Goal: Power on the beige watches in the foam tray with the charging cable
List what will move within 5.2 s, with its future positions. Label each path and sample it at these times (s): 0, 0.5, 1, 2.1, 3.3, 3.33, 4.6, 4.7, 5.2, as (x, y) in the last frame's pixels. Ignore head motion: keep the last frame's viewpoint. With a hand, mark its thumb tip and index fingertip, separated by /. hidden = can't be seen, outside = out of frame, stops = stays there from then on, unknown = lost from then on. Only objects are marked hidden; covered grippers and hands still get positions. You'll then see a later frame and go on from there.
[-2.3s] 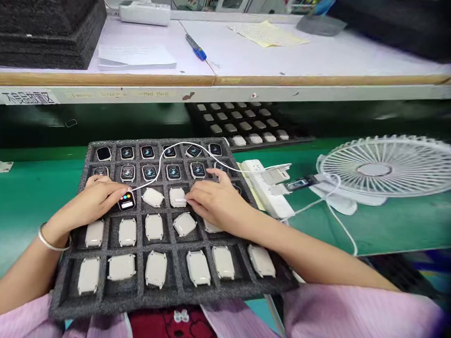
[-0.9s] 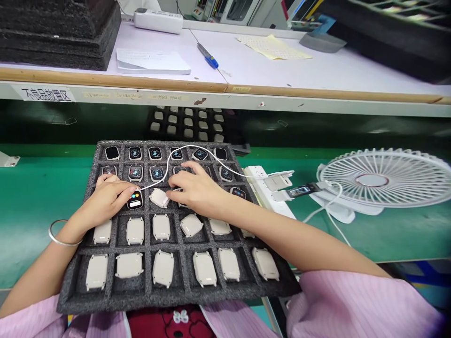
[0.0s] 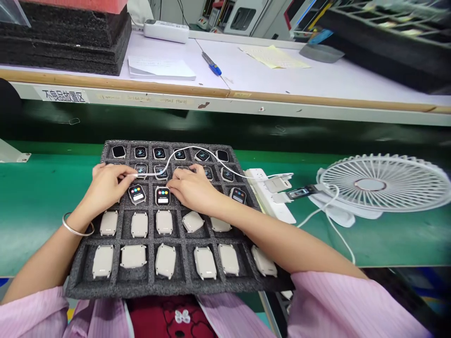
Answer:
white charging cable: (187, 147) (171, 182) (173, 179) (185, 174) (202, 157) (203, 157) (198, 156) stops
second white charging cable: (316, 212) (311, 220) (316, 219) (294, 231) (331, 213) (330, 213) (337, 210) (334, 212) (328, 212)
beige smartwatch: (220, 224) (220, 224) (220, 224) (220, 224) (220, 224) (220, 224) (220, 224) (220, 224) (237, 231)
beige smartwatch: (248, 228) (248, 228) (248, 228) (248, 228) (259, 228) (256, 226) (253, 224) stops
left hand: (136, 174)/(136, 175) (107, 229)/(110, 226) (111, 223)/(113, 211) (110, 210)/(109, 212) (141, 215)/(141, 212) stops
right hand: (171, 186)/(170, 192) (171, 188)/(171, 192) (171, 187)/(171, 192) (273, 232)/(265, 228) (276, 227)/(265, 230) (275, 224)/(263, 228) (263, 206)/(247, 213) (253, 206)/(237, 217) (248, 216)/(239, 224)

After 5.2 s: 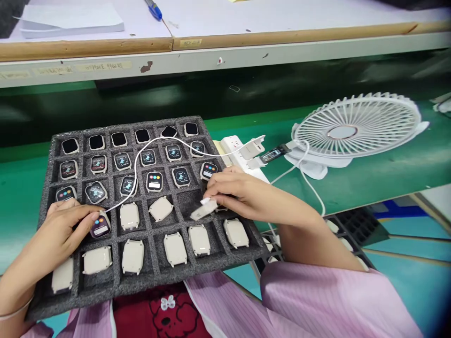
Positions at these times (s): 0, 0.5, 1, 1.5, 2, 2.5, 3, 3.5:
white charging cable: (156, 139) (150, 144) (161, 141) (157, 135) (155, 136) (157, 136) (159, 141) (160, 191)
second white charging cable: (283, 175) (277, 180) (280, 181) (278, 187) (267, 189) (268, 188) (276, 196) (269, 201)
beige smartwatch: (203, 210) (194, 206) (192, 205) (188, 206) stops
left hand: (99, 215)/(103, 215) (98, 216)/(103, 219) (131, 224)/(132, 220) (128, 211)/(129, 205) (127, 207)/(134, 215) (130, 206)/(134, 213) (125, 205)/(123, 203) (54, 296)/(61, 289)
right hand: (209, 195)/(204, 203) (201, 193)/(201, 201) (203, 192)/(202, 200) (189, 195)/(193, 203) (170, 212)/(177, 223) (172, 200)/(168, 206) (172, 193)/(171, 199) (269, 248)/(263, 250)

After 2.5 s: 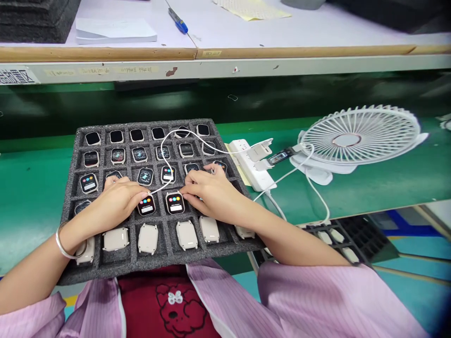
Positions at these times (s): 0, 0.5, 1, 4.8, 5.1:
white charging cable: (176, 131) (179, 134) (178, 180) hidden (177, 154)
second white charging cable: (278, 180) (285, 188) (279, 191) (310, 177) (311, 190)
beige smartwatch: (116, 238) (116, 238) (116, 238) hidden (109, 249)
left hand: (148, 192)/(149, 201) (145, 189)/(141, 190) (82, 262)/(85, 260) unknown
right hand: (185, 191)/(181, 197) (186, 184)/(184, 190) (278, 234)/(271, 236) (268, 207)/(259, 212) (242, 233)/(234, 238)

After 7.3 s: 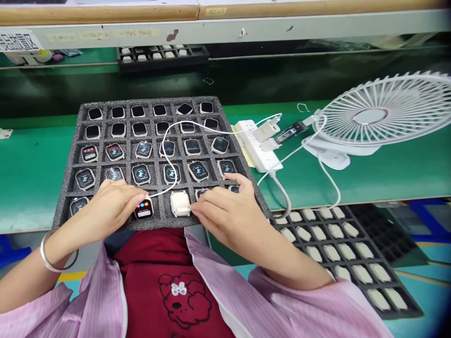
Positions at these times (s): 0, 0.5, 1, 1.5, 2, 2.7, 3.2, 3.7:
white charging cable: (180, 122) (179, 122) (181, 120) (250, 275) (217, 223) (240, 217) (236, 210) (233, 207)
second white charging cable: (282, 161) (281, 161) (282, 161) (295, 152) (282, 151) (252, 175) stops
black foam tray of beige watches: (335, 253) (335, 253) (335, 253) (335, 253) (335, 253) (322, 250) (317, 248) (322, 246)
left hand: (147, 196)/(143, 208) (146, 195)/(146, 205) (148, 198)/(149, 201) (177, 283)/(183, 300) (159, 236)/(166, 239) (196, 241)/(196, 246) (189, 232)/(190, 234) (195, 236)/(193, 237)
right hand: (199, 205)/(193, 213) (191, 191)/(186, 199) (189, 190)/(187, 199) (293, 167)/(283, 169) (249, 166)/(244, 168) unknown

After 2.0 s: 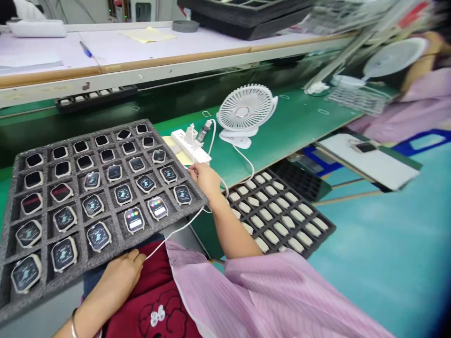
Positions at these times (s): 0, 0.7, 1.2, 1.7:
white charging cable: (185, 226) (202, 212) (199, 208) (196, 206)
second white charging cable: (210, 150) (200, 174) stops
left hand: (136, 263)/(145, 263) (174, 251)/(176, 257) (167, 245)/(169, 247) (173, 246)/(174, 249)

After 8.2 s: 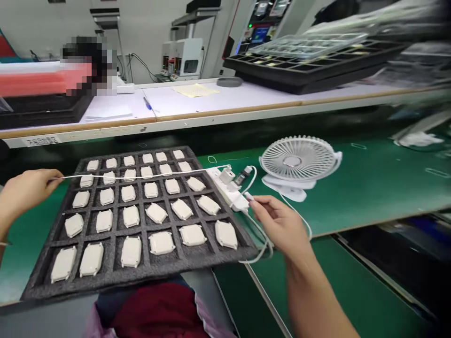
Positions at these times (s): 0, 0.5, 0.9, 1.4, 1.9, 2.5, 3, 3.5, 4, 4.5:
white charging cable: (151, 176) (144, 160) (143, 155) (160, 151) (147, 150) (147, 148) (145, 150) (149, 147) (162, 136) (169, 145)
second white charging cable: (262, 239) (191, 151) (185, 151) (188, 155) (187, 147) (181, 144) (235, 210) (218, 167) (239, 176) (233, 176)
left hand: (62, 179)/(59, 180) (88, 164)/(96, 164) (94, 166)/(96, 169) (99, 165)/(98, 162) (98, 153)/(98, 164) (97, 155)/(97, 166) (97, 157)/(97, 168) (99, 156)/(96, 162) (114, 167)/(115, 164) (110, 153)/(114, 159)
right hand: (247, 200)/(242, 199) (185, 151)/(189, 155) (185, 152)/(184, 154) (185, 153)/(182, 156) (186, 148)/(186, 154) (185, 142)/(183, 148) (169, 152)/(166, 157) (167, 152)/(164, 158) (169, 152)/(167, 158) (155, 156)/(153, 162)

